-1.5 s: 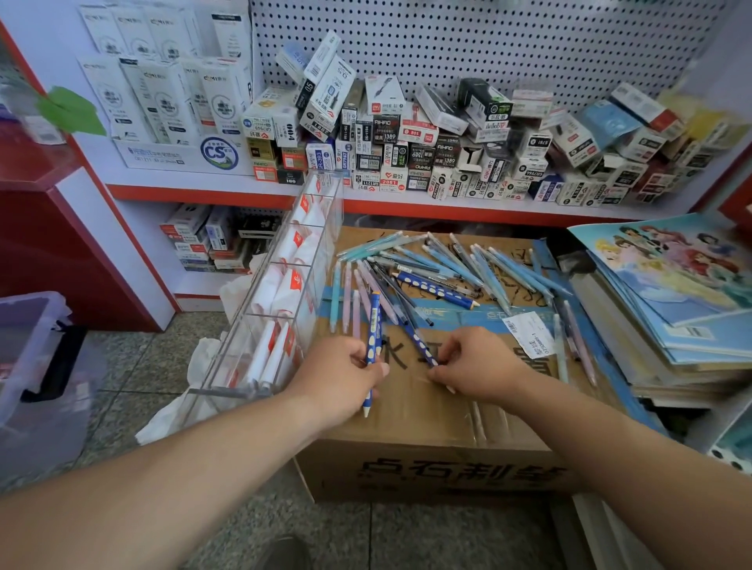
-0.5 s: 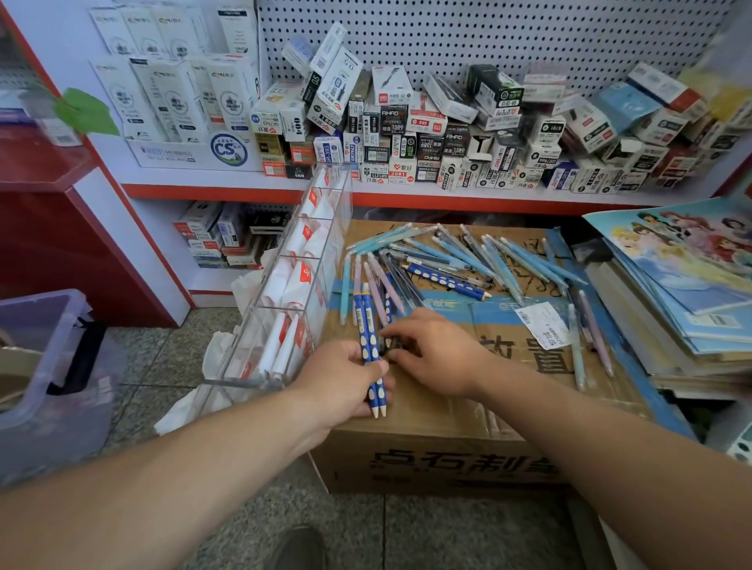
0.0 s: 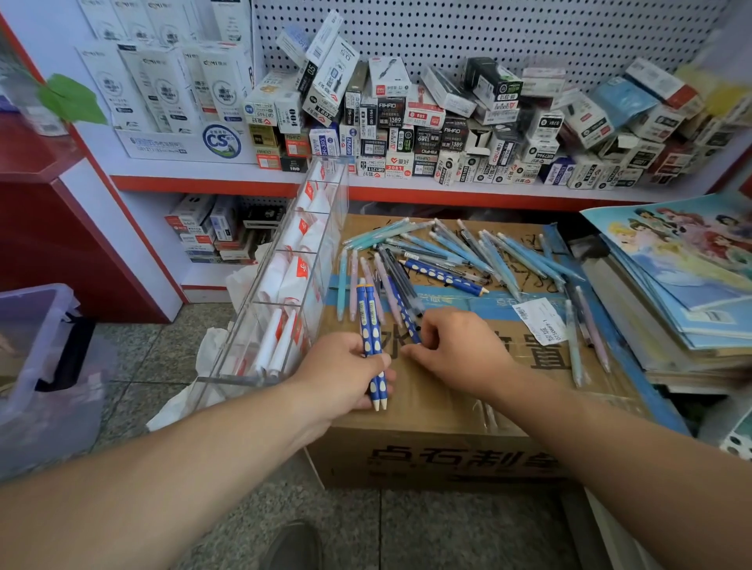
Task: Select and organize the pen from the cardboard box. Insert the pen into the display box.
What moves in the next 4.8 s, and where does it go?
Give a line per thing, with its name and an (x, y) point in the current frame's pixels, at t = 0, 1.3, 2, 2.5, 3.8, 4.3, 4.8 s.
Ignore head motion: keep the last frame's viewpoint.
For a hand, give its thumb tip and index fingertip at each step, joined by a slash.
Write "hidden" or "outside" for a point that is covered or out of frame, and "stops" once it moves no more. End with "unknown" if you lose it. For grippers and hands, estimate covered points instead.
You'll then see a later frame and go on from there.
blue pencil with white dimples: (368, 343) (395, 323) (402, 327) (414, 327) (405, 333) (448, 330) outside
blue pencil with white dimples: (376, 343) (403, 323) (410, 326) (422, 326) (413, 334) (457, 331) outside
blue pencil with white dimples: (405, 317) (412, 323) (418, 327) (432, 326) (421, 334) (466, 332) outside
blue pencil with white dimples: (444, 277) (444, 277) (444, 287) (467, 334) (428, 336) (472, 333) outside
blue pencil with white dimples: (435, 264) (435, 264) (435, 264) (435, 264) (438, 283) (510, 307) outside
left hand: (386, 356)/(388, 357) (424, 348)/(420, 331) (428, 350)/(425, 331) (435, 349)/(445, 328) (433, 364)/(429, 337) (478, 366)/(476, 335) outside
right hand: (404, 344)/(431, 346) (453, 318)/(449, 319) (474, 302)/(483, 307) (480, 260)/(476, 274) (463, 291)/(467, 292) (512, 331)/(513, 328) outside

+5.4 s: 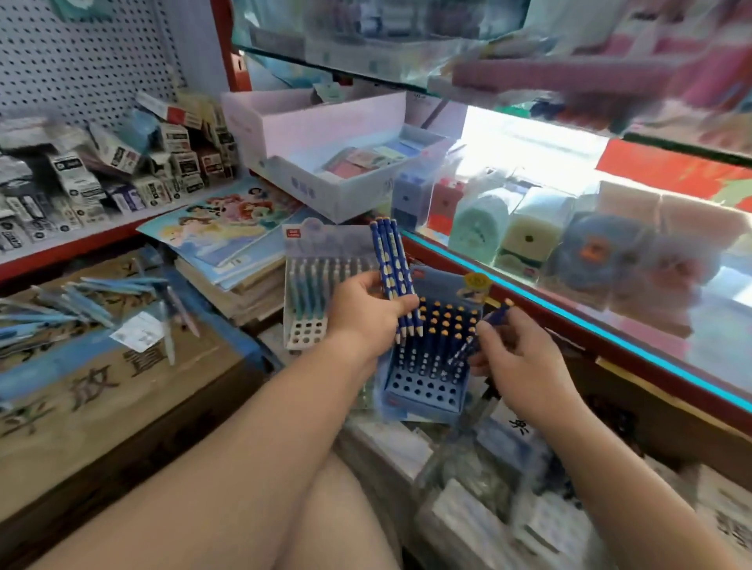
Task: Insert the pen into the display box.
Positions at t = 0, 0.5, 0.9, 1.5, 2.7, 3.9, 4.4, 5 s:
blue pencil with white dimples: (388, 280) (355, 307) (356, 307) (377, 322) (381, 331) (387, 323) (394, 328) (402, 332)
blue pencil with white dimples: (394, 279) (361, 306) (362, 306) (383, 321) (387, 332) (396, 327) (404, 330) (453, 346)
blue pencil with white dimples: (401, 277) (368, 307) (370, 307) (391, 324) (396, 331) (430, 357) stops
blue pencil with white dimples: (408, 277) (374, 307) (374, 307) (396, 324) (411, 356) stops
blue pencil with white dimples: (479, 333) (412, 349) (408, 344) hidden hidden hidden hidden hidden
left hand: (418, 299)/(408, 283) (373, 336)/(367, 311) (374, 339)/(367, 313) (386, 359)/(388, 331) (387, 367)/(393, 348) (393, 364)/(399, 347) (397, 373)/(405, 354) (398, 373)/(405, 351)
right hand: (479, 323)/(478, 328) (413, 345)/(416, 348) (404, 341)/(411, 344) (417, 318)/(410, 315) (411, 345)/(420, 350) (434, 340)/(437, 331) (430, 337)/(438, 341) (459, 327)/(456, 325)

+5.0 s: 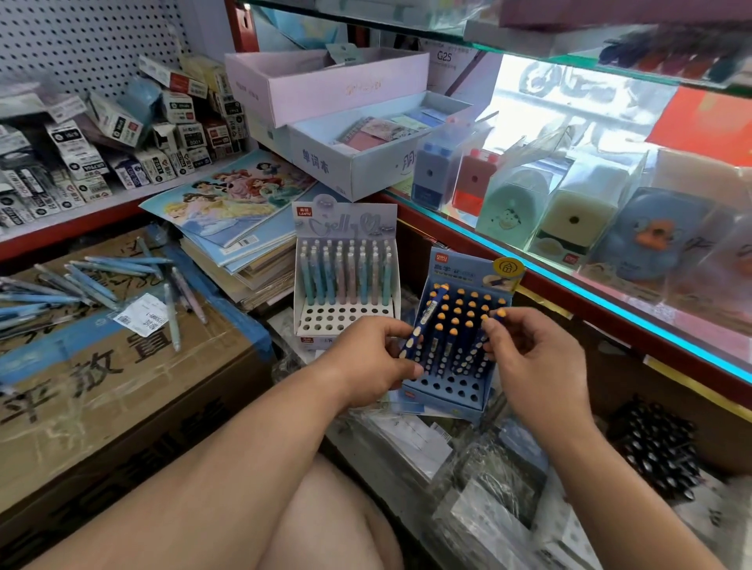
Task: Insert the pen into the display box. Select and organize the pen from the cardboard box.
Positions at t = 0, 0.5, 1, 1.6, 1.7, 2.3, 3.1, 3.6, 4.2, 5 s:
blue pencil with white dimples: (423, 323) (422, 315) (444, 328) (504, 344) (500, 350) (481, 355) (476, 361) hidden hidden hidden
blue pencil with white dimples: (482, 341) (463, 357) (461, 354) (461, 354) (461, 354) (461, 354) (461, 354) hidden hidden hidden
left hand: (418, 369)/(426, 344) (418, 356)/(408, 337) (428, 367)/(425, 352) (417, 378)/(402, 335) (422, 378)/(409, 331) (408, 378)/(408, 344) (412, 381)/(409, 347) (276, 334)/(258, 313) outside outside
right hand: (489, 320)/(486, 317) (462, 339)/(466, 336) (470, 325)/(475, 320) (515, 326)/(512, 326) (508, 334)/(506, 331) (484, 346)/(492, 338) (477, 362)/(486, 363) (338, 375)/(337, 337) (57, 373)/(64, 329) outside

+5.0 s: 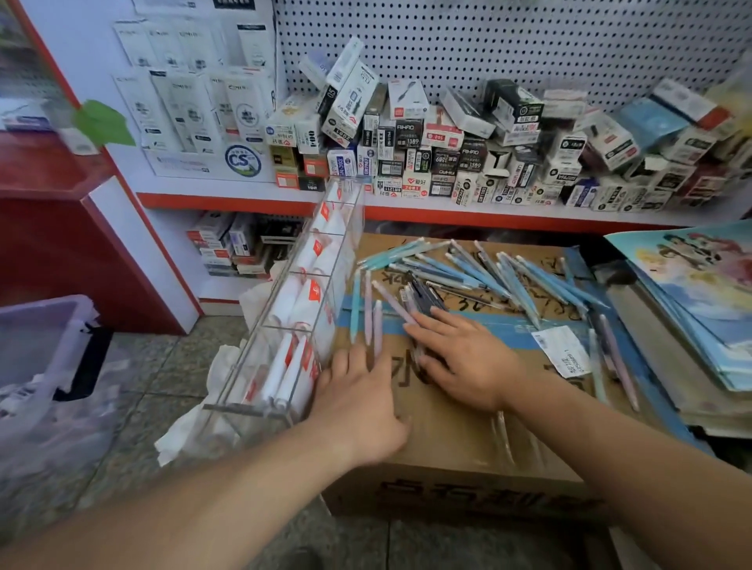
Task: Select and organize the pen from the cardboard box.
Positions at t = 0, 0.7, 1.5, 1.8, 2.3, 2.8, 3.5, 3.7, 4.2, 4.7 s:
translucent pink pen: (395, 304) (398, 341) (389, 361) (406, 358) (394, 368) (383, 399) (392, 392) (390, 393) (377, 421) (363, 414)
translucent pink pen: (422, 328) (422, 328) (434, 332) (421, 320) (403, 363) (395, 392) (402, 380) (399, 383) (386, 411) (375, 408)
translucent pink pen: (377, 328) (377, 328) (377, 328) (377, 328) (377, 328) (408, 330) (415, 365) (409, 382) (397, 412) (386, 407)
translucent pink pen: (368, 307) (368, 307) (368, 307) (368, 307) (368, 307) (368, 307) (368, 307) (368, 307) (368, 307) (381, 296)
left hand: (413, 412)/(388, 340) (414, 342)/(427, 363) (399, 375)/(402, 371) (417, 371)/(419, 364) (414, 379)/(422, 373) (401, 412)/(409, 402) (414, 391)/(424, 380) (415, 398)/(422, 382) (407, 429)/(410, 416) (392, 427)/(394, 414)
right hand: (417, 350)/(402, 317) (419, 387)/(421, 372) (434, 362)/(446, 357) (437, 352)/(441, 353) (417, 395)/(419, 390) (400, 376)/(406, 372) (420, 409)/(422, 391) (414, 422)/(409, 383) (411, 354)/(406, 345) (370, 334)/(373, 331)

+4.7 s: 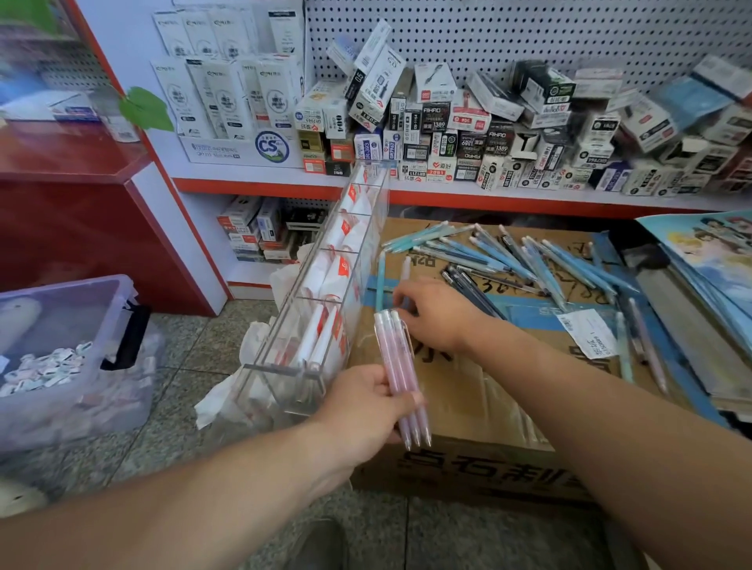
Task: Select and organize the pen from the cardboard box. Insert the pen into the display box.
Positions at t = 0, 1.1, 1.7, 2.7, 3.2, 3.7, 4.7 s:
translucent pink pen: (391, 378) (392, 349) (402, 351) (375, 402) (395, 381) (468, 365) outside
translucent pink pen: (401, 378) (401, 350) (413, 349) (382, 404) (403, 381) (481, 368) outside
translucent pink pen: (411, 377) (409, 354) (428, 352) (383, 416) (402, 388) (514, 389) outside
translucent pink pen: (405, 276) (422, 350) (435, 346) (405, 404) (426, 381) (506, 372) outside
translucent teal pen: (381, 280) (381, 280) (381, 280) (377, 279) (399, 298) (560, 322) outside
left hand: (417, 397)/(419, 385) (418, 364)/(425, 355) (438, 364)/(442, 357) (404, 430)/(406, 418) (424, 406)/(426, 393) (501, 395)/(507, 385) outside
right hand: (395, 311)/(398, 309) (433, 388)/(432, 376) (430, 387)/(436, 364) (374, 315)/(371, 295) (422, 321)/(430, 318) (546, 358)/(556, 363) outside

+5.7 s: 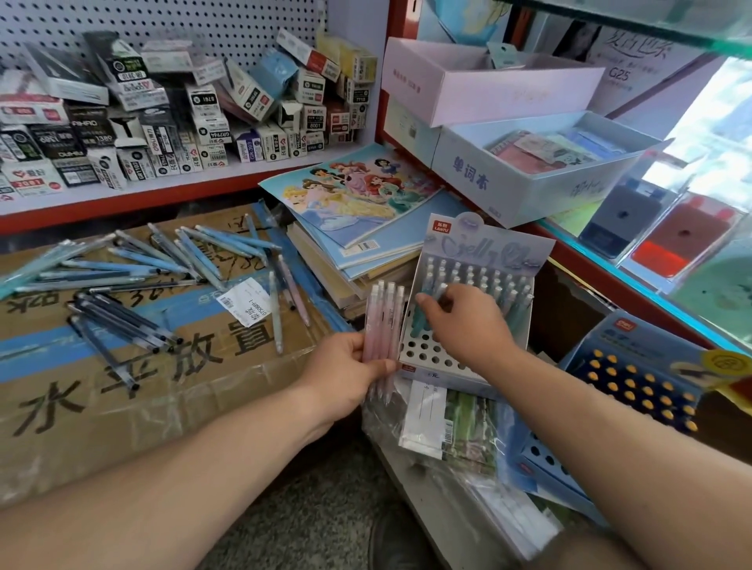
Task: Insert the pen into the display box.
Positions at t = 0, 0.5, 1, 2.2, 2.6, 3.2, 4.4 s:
translucent pink pen: (380, 336) (374, 334) (382, 338) (385, 335) (386, 336) (391, 337) (398, 336)
translucent pink pen: (388, 337) (382, 336) (390, 340) (393, 336) (394, 336) (400, 337) (448, 317)
translucent pink pen: (396, 338) (391, 337) (399, 341) (440, 308) (438, 314) stops
left hand: (392, 365)/(395, 352) (387, 362)/(391, 350) (395, 368)/(396, 353) (401, 364)/(402, 349) (401, 366)/(402, 351) (404, 368)/(406, 355) (411, 376)/(408, 347)
right hand: (419, 293)/(438, 319) (426, 280)/(438, 284) (424, 287)/(431, 284) (449, 270)/(447, 272) (442, 280)/(440, 285) (427, 292)/(449, 294) (446, 297)/(456, 294)

